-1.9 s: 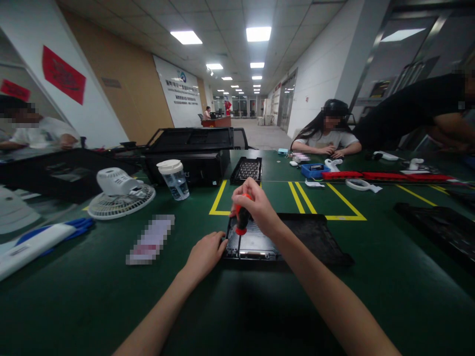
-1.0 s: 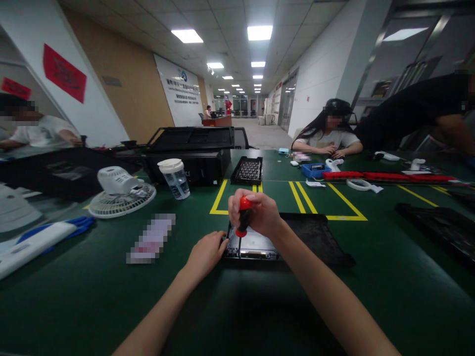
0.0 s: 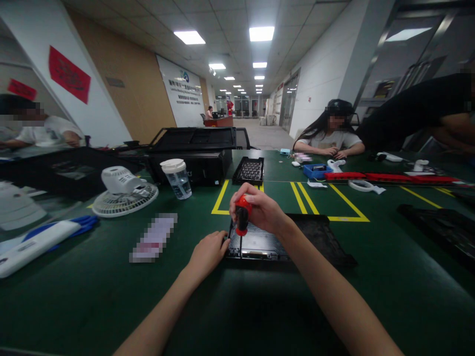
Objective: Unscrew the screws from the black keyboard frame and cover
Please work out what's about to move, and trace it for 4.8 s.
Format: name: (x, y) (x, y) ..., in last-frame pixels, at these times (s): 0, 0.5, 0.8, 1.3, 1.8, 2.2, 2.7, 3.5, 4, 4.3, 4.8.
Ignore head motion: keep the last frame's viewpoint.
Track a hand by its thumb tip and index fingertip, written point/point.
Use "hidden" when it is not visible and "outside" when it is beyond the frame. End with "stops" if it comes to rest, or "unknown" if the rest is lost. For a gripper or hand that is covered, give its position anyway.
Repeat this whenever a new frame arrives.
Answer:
right hand: (247, 199)/(241, 200) (244, 200)/(239, 198) (243, 199)/(240, 197) (242, 198)/(242, 197) (242, 196)/(249, 197) (241, 195)/(250, 199) (241, 195)/(252, 199) (241, 194)/(253, 200) (241, 192)/(255, 198) (241, 192)/(256, 200) (239, 193)/(257, 202)

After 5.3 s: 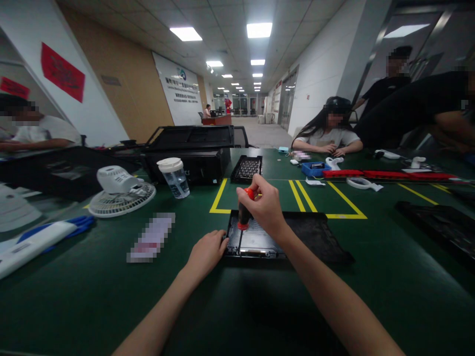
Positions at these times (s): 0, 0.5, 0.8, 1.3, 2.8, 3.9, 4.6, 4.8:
right hand: (240, 190)/(254, 197) (237, 197)/(241, 203) (248, 193)/(243, 206) (242, 198)/(231, 205) (235, 198)/(234, 198) (234, 195)/(239, 198) (231, 195)/(242, 200) (231, 193)/(243, 200)

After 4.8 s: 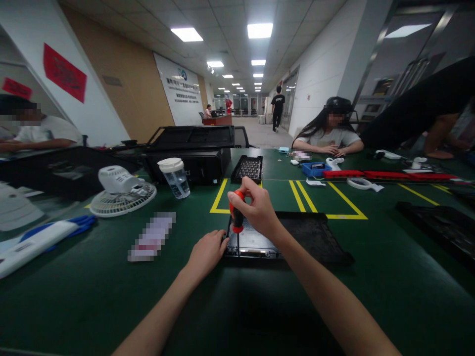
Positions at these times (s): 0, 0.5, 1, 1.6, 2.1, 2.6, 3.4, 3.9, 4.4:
right hand: (231, 193)/(243, 200) (231, 194)/(245, 201) (231, 193)/(244, 202) (232, 195)/(240, 198) (235, 196)/(232, 198) (243, 196)/(234, 204) (239, 198)/(231, 203) (238, 196)/(232, 199) (234, 199)/(232, 198)

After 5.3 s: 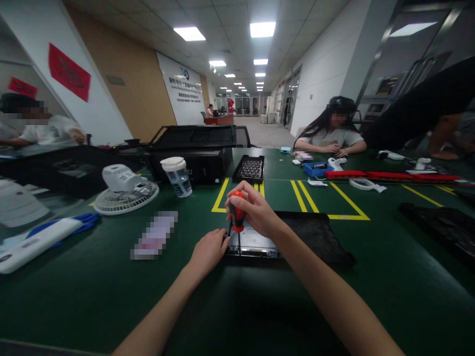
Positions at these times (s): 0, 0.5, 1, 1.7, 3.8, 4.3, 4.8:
red and black screwdriver: (239, 222) (246, 206) (257, 242) (296, 223) hidden hidden hidden
black keyboard back cover: (287, 236) (287, 236) (286, 239) (278, 204) (275, 171) stops
black keyboard frame with keys: (447, 229) (447, 229) (447, 229) (447, 229) (447, 229) (447, 229) (364, 240)
left hand: (230, 237)/(230, 235) (226, 233)/(227, 234) (214, 229)/(218, 226) (230, 240)/(232, 237) (240, 253)/(243, 249) (242, 255)/(245, 250) (243, 256)/(246, 251)
right hand: (233, 199)/(232, 197) (228, 207)/(234, 206) (220, 246)/(226, 239) (267, 231)/(266, 229) unknown

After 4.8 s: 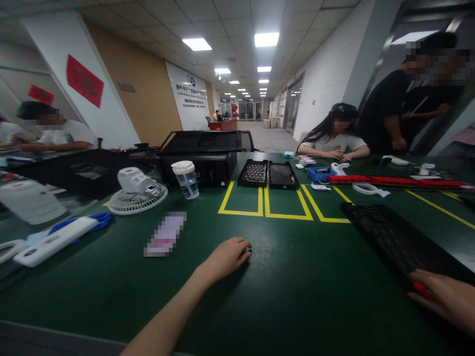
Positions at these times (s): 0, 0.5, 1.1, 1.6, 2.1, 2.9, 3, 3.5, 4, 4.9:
red and black screwdriver: hidden (367, 290) (290, 260) (263, 241) (295, 212) (297, 217) (297, 218) (307, 213) (311, 213) (310, 224)
black keyboard frame with keys: (366, 239) (339, 244) (280, 232) (264, 228) (267, 232) stops
left hand: (251, 254)/(254, 249) (249, 254)/(252, 249) (244, 245)/(252, 235) (238, 236)/(244, 231) (255, 247)/(259, 244) (258, 253)/(265, 253) (257, 252)/(263, 253) (253, 240)/(258, 240) (258, 239)/(258, 239) (262, 244)/(260, 246)

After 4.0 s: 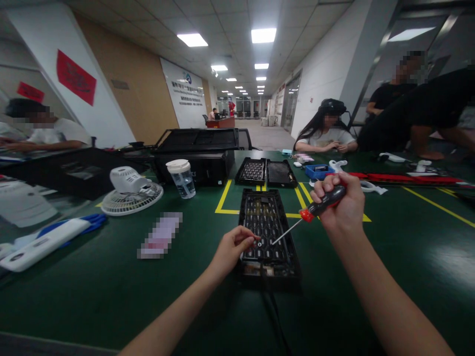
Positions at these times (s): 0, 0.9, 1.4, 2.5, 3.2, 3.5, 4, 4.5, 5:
red and black screwdriver: (310, 212) (309, 225) (306, 227) (302, 233) (299, 238) (305, 235) (292, 230) (283, 233) (281, 233)
left hand: (255, 239)/(255, 239) (259, 245)/(257, 247) (259, 246)/(258, 249) (258, 247)/(257, 250) (259, 250)/(259, 253) (248, 238)/(252, 238) (236, 237)/(234, 227) (239, 242)/(238, 234) (239, 243)/(238, 234)
right hand: (340, 173)/(339, 186) (370, 184)/(365, 206) (368, 188)/(361, 211) (377, 202)/(366, 226) (371, 218)/(354, 242) (378, 210)/(363, 233) (311, 195)/(312, 211) (289, 200)/(291, 215) (287, 202)/(287, 217)

